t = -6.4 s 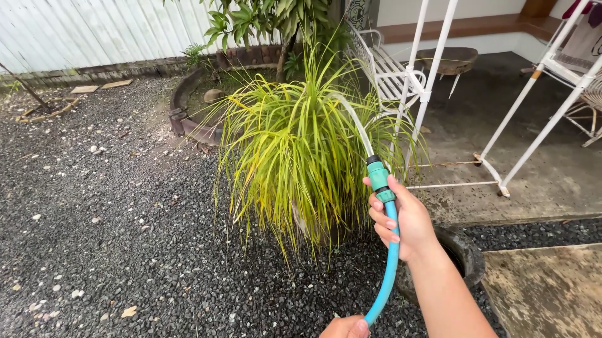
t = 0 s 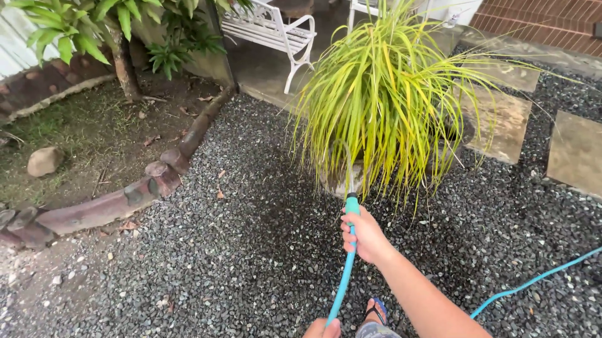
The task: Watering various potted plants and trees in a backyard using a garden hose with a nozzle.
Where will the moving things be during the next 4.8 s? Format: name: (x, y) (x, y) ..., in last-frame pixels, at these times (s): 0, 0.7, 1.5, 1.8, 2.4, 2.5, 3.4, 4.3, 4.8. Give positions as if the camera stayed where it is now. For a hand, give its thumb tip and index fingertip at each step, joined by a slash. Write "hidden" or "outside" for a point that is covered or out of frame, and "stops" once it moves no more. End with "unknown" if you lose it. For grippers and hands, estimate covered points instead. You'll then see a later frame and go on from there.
blue garden hose with teal nozzle: (352, 207) (367, 183) (356, 219) (354, 205) (381, 188) (390, 187) (403, 158) (446, 115) (406, 119)
right hand: (341, 218)/(343, 213) (356, 189)/(358, 188) (346, 224)/(343, 218) (346, 211)/(341, 206) (377, 193)/(377, 195) (387, 193)/(385, 194) (436, 205)/(423, 182) (453, 198)/(445, 176) (431, 229)/(416, 207)

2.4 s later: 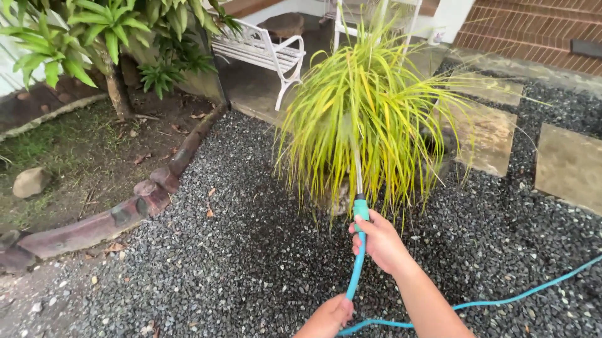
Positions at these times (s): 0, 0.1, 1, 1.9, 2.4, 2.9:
blue garden hose with teal nozzle: (360, 210) (370, 209) (382, 179) (419, 138) (384, 141) (379, 134)
left hand: (349, 295)/(349, 314) (354, 294)/(353, 313) (392, 269)/(393, 291) (416, 234)/(416, 260) (382, 246)/(386, 263) (383, 254)/(387, 263)
right hand: (355, 217)/(355, 219) (364, 217)/(363, 218) (412, 229)/(400, 204) (428, 223)/(420, 199) (411, 252)/(396, 229) (419, 329)/(420, 317)

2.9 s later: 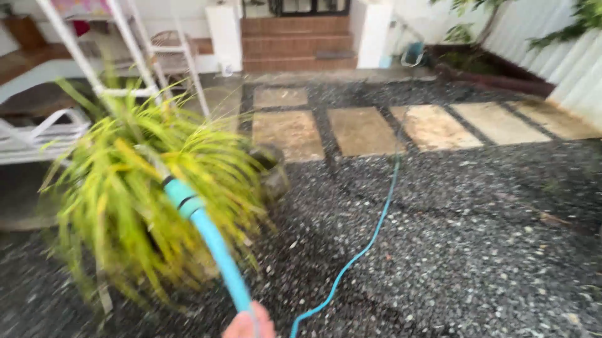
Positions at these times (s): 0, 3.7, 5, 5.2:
blue garden hose with teal nozzle: (184, 198) outside (115, 328) (112, 313)
left hand: (253, 312)/(262, 317) outside outside (118, 325)/outside
right hand: (331, 334)/(327, 321) outside (62, 279)/(55, 304) (83, 273)/(75, 289)

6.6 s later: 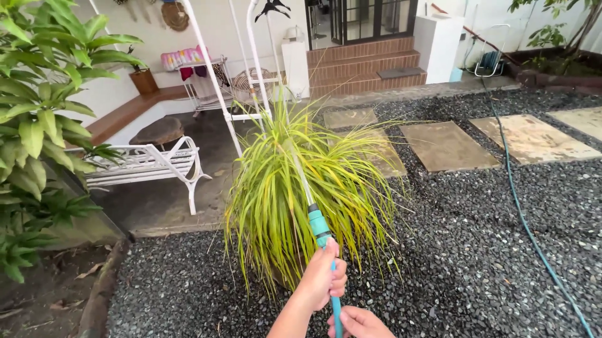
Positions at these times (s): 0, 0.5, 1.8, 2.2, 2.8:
blue garden hose with teal nozzle: (319, 225) (320, 225) hidden (338, 250) (383, 212)
left hand: (333, 237)/(340, 258) (332, 237)/(339, 257) (286, 175)/(301, 192) (308, 172)/(317, 187) (325, 285)/(331, 290)

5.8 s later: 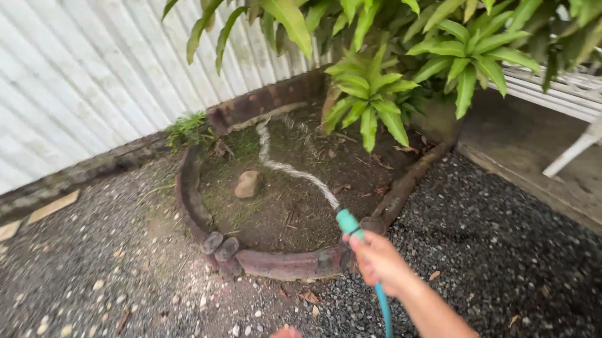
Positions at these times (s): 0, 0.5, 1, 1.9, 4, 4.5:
blue garden hose with teal nozzle: (349, 223) (250, 288) (292, 225) (317, 204) (174, 128) (110, 106)
right hand: (352, 240)/(343, 246) (257, 292)/(257, 298) (290, 242)/(288, 239) (307, 224)/(305, 214) unknown

